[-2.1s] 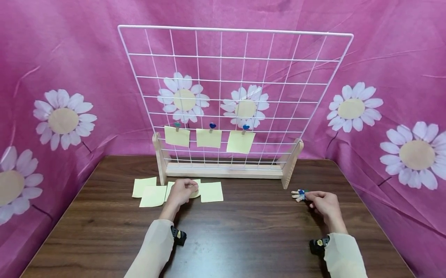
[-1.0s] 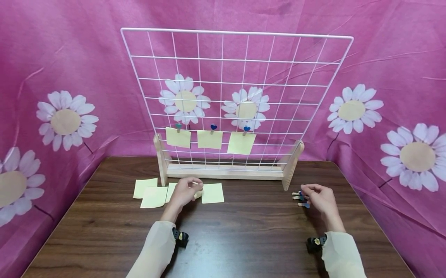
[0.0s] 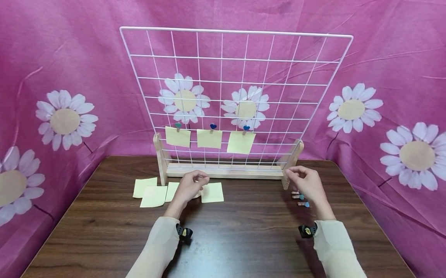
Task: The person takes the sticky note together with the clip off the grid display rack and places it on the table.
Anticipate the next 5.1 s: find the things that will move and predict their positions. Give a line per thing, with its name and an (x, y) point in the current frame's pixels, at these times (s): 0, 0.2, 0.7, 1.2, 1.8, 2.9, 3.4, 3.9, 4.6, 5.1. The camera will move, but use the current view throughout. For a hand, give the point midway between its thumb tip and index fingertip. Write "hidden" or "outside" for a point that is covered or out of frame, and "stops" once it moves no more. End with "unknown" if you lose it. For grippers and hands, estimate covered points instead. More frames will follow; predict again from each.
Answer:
left hand: (213, 180) (214, 178) (218, 173) (223, 168) (228, 161) (234, 151) (235, 148) stops
right hand: (293, 172) (290, 167) (281, 155) (274, 147) (265, 139) (251, 127) (249, 125) stops

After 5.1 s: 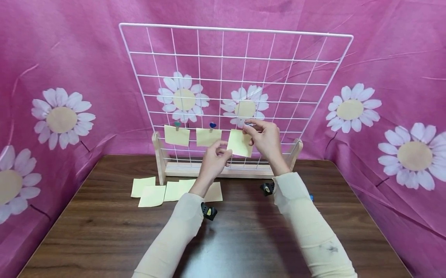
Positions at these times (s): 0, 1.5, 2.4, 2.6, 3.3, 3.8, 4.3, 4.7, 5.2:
yellow sticky note: (240, 144) (235, 149) (232, 155) (232, 157) (228, 163) (227, 168) (228, 173) (228, 179) (228, 182)
blue heart wooden clip: (249, 127) (267, 138) (274, 150) (275, 152) (283, 161) (290, 170) (296, 177) (302, 183) (301, 189)
left hand: (235, 147) (230, 157) (226, 164) (225, 164) (222, 171) (221, 177) (222, 181) (222, 185) (222, 189)
right hand: (248, 123) (267, 136) (276, 149) (280, 151) (288, 159) (296, 168) (306, 176) (312, 183) (311, 189)

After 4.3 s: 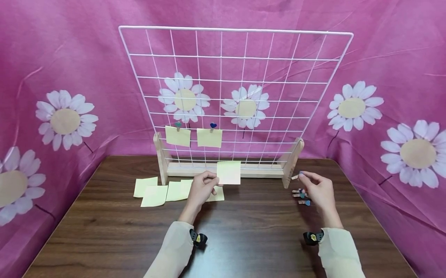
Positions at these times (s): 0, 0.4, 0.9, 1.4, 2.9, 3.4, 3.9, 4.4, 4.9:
yellow sticky note: (229, 173) (229, 178) (229, 182) (231, 185) (232, 191) stops
blue heart wooden clip: (298, 176) (303, 182) (303, 188) (303, 191) (299, 191) stops
left hand: (223, 180) (223, 184) (223, 189) (225, 192) (224, 193) (220, 188) (217, 187) (213, 183) (212, 174)
right hand: (307, 175) (313, 182) (312, 188) (313, 194) (312, 194) (307, 188) (298, 186) (287, 179) (275, 167)

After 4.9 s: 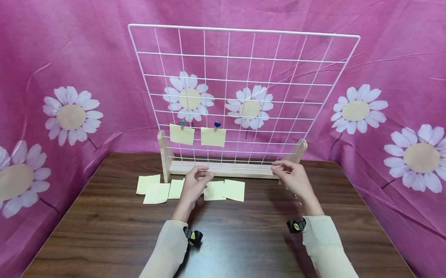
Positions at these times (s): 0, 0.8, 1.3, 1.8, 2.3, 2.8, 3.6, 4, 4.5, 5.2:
yellow sticky note: (213, 137) (213, 137) (213, 137) (213, 137) (213, 137) (213, 138) (214, 139) (218, 145) (222, 150) (228, 159)
navy heart wooden clip: (217, 126) (217, 126) (217, 126) (217, 125) (218, 125) (218, 125) (220, 126) (227, 131) (241, 137) (264, 154)
left hand: (215, 173) (208, 150) (208, 146) (208, 145) (209, 143) (210, 145) (210, 147) (211, 151) (215, 157) (221, 166)
right hand: (278, 167) (250, 141) (232, 128) (221, 122) (218, 123) (219, 123) (220, 124) (228, 131) (245, 135) (273, 150)

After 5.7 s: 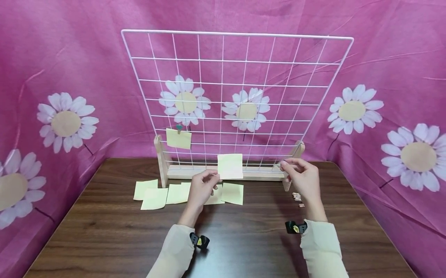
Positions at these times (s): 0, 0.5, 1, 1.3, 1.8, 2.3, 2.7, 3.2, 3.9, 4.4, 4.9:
yellow sticky note: (230, 167) (236, 173) (241, 178) (243, 182) (246, 189) stops
navy heart wooden clip: (279, 165) (297, 175) (305, 183) (306, 188) (305, 195) (306, 201) (306, 201) (305, 200) hidden hidden (307, 199)
left hand: (223, 176) (230, 183) (234, 187) (237, 190) (240, 197) (241, 199) (240, 198) (236, 196) (221, 188) (206, 179) (190, 167)
right hand: (289, 163) (306, 173) (315, 182) (317, 187) (315, 196) (314, 201) (315, 200) (315, 196) (302, 186) (290, 177) (272, 168)

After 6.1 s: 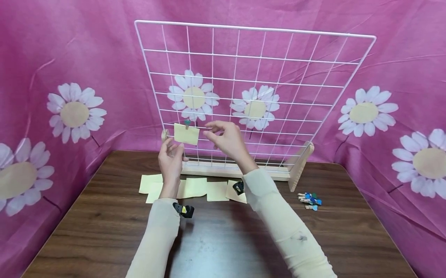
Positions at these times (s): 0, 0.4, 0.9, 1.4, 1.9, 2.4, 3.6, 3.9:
yellow sticky note: (186, 134) (186, 134) (186, 134) (185, 138) (185, 138) (186, 139) (192, 144) (196, 148)
green heart wooden clip: (187, 124) (187, 124) (187, 124) (189, 124) (189, 125) (191, 125) (210, 129) (215, 132)
left hand: (180, 141) (178, 140) (180, 138) (182, 142) (179, 144) (178, 146) (184, 152) (188, 157)
right hand: (207, 129) (194, 123) (188, 123) (188, 123) (189, 123) (191, 122) (211, 129) (220, 131)

